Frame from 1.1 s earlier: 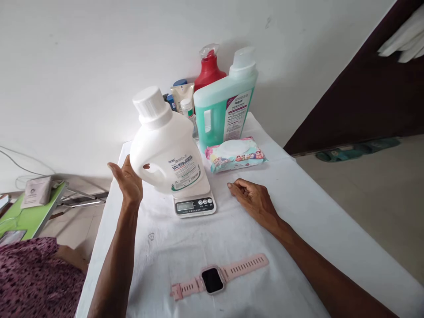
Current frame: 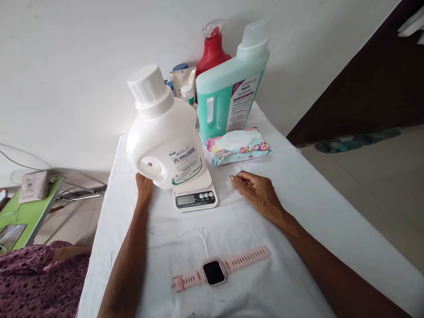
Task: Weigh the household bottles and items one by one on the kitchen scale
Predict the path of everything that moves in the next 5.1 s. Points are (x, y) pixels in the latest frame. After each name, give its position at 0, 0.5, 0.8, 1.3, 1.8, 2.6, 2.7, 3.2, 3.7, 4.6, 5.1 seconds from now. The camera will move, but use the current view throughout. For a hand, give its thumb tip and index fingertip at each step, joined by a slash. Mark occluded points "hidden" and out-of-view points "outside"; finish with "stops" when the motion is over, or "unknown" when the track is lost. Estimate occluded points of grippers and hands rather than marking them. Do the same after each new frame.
white laundry detergent bottle: (164, 137) (164, 137) (164, 137) (169, 141) (261, 141) (269, 131) (272, 130) stops
white and blue soap box: hidden hidden hidden hidden (178, 136) (178, 136) (178, 136) (178, 136) (168, 141) (191, 170) (191, 171)
left hand: (154, 167)/(151, 174) (154, 166)/(150, 174) (122, 159)/(144, 165) (153, 148)/(143, 169) (250, 148)/(225, 169) (254, 134)/(232, 150) (235, 130)/(222, 142) (178, 143)/(165, 131) (172, 147)/(163, 141) (183, 175)/(175, 159) (156, 163)/(162, 167)
right hand: (230, 177)/(239, 190) (229, 176)/(239, 190) (230, 176)/(240, 190) (292, 156)/(282, 181) (358, 148)/(303, 170) (289, 159)/(278, 154) (298, 156)/(279, 156) (300, 154)/(280, 167) (296, 153)/(281, 166) (301, 152)/(280, 166) (300, 153)/(279, 167)

